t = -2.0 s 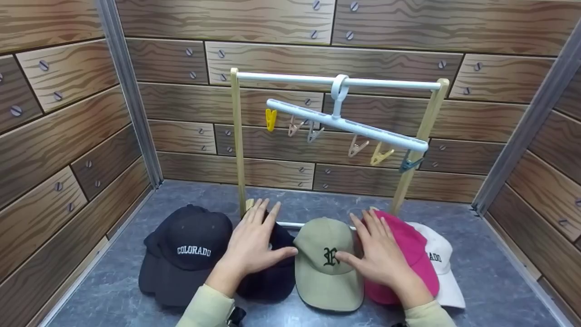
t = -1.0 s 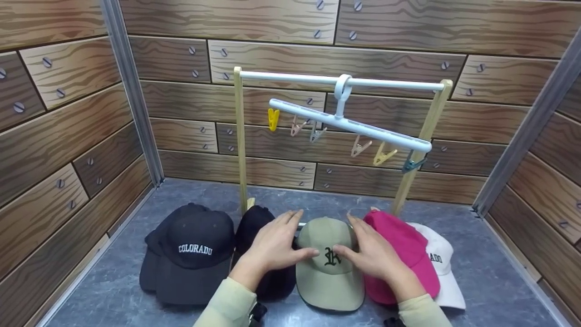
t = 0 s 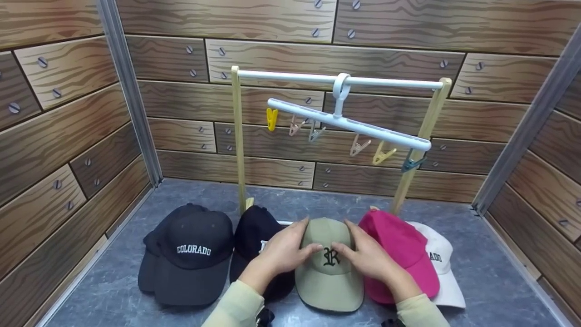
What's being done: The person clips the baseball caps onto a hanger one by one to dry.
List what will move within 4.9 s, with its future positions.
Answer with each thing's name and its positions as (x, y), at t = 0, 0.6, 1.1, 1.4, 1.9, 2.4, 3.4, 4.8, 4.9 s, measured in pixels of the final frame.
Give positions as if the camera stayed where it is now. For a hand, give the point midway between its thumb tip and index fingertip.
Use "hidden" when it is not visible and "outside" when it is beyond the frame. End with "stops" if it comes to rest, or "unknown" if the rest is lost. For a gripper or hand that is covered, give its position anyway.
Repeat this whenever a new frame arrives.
khaki baseball cap with black letter: (329, 263) (328, 266) (328, 270) (328, 273) (328, 275) (327, 276) (327, 275) (330, 269) (330, 269)
right hand: (347, 233) (346, 234) (343, 238) (343, 242) (341, 244) (341, 245) (341, 243) (345, 235) (346, 235)

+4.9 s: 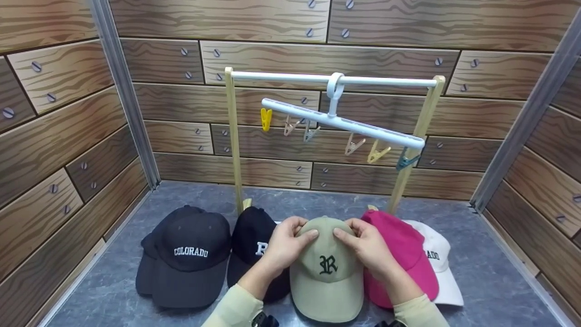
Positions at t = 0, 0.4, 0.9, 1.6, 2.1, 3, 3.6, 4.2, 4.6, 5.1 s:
khaki baseball cap with black letter: (327, 269) (326, 267) (326, 265) (328, 262) (328, 259) (327, 245) (329, 236) (328, 227) (330, 220) (331, 215)
left hand: (323, 233) (323, 229) (324, 227) (325, 225) (325, 222) (326, 211) (329, 203) (328, 195) (328, 189) (331, 185)
right hand: (342, 234) (343, 232) (344, 231) (345, 229) (345, 226) (346, 215) (349, 207) (348, 199) (350, 193) (352, 189)

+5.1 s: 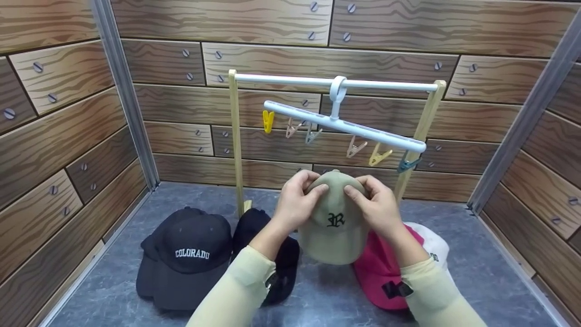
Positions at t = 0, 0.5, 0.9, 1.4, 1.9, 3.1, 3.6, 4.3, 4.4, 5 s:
khaki baseball cap with black letter: (333, 217) (336, 211) (336, 208) (336, 206) (336, 206) (337, 206) (337, 208) stops
left hand: (333, 187) (334, 180) (335, 176) (336, 174) (337, 175) stops
right hand: (353, 191) (354, 185) (357, 181) (359, 178) (369, 177) (421, 171) (415, 161) stops

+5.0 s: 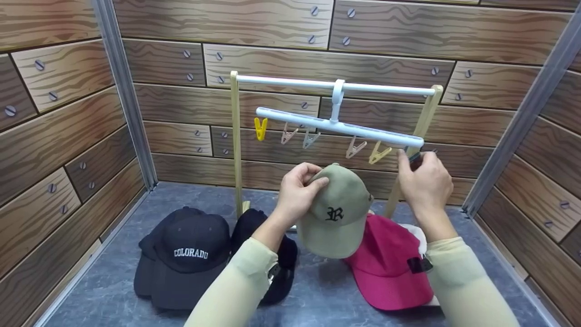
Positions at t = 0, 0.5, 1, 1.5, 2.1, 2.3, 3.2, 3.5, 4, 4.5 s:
khaki baseball cap with black letter: (333, 212) (333, 212) (341, 216) (347, 222) stops
light blue clip hanger: (333, 126) (332, 126) (329, 127) (326, 128) (324, 127) (320, 127) (312, 125) stops
left hand: (334, 180) (334, 181) (340, 183) (346, 189) (346, 189) (346, 188) (347, 189) (348, 189) (347, 187) (344, 186)
right hand: (413, 161) (409, 163) (401, 166) (396, 169) (388, 170) (383, 171) (371, 172) (369, 173) stops

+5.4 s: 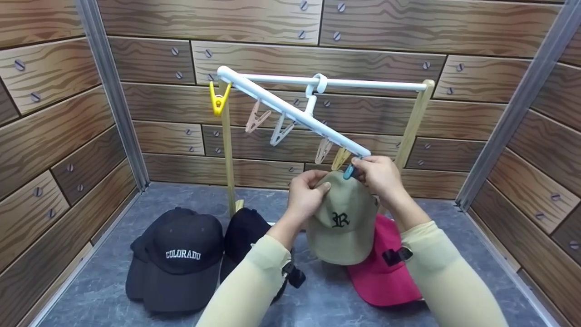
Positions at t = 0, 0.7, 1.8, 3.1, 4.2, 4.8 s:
khaki baseball cap with black letter: (341, 218) (341, 216) (330, 215) (315, 213) (319, 208) (322, 207)
light blue clip hanger: (306, 119) (303, 119) (289, 120) (279, 113) stops
left hand: (338, 183) (339, 183) (332, 183) (311, 187) (303, 198) (308, 204)
right hand: (359, 171) (358, 171) (351, 172) (338, 195) (349, 202) (355, 205)

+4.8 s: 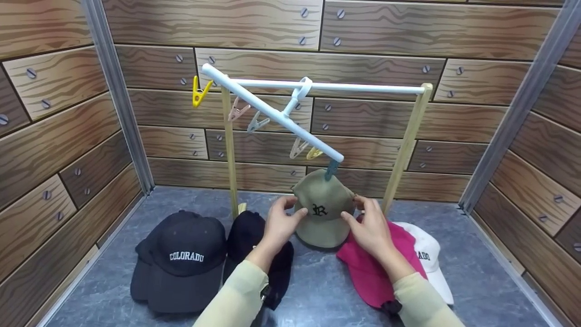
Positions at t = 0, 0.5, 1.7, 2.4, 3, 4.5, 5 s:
left hand: (310, 207) (315, 213) (334, 227) (348, 234) (353, 239) (360, 246) (360, 248)
right hand: (356, 208) (363, 213) (383, 218) (391, 219) (392, 223) (392, 227) (392, 229)

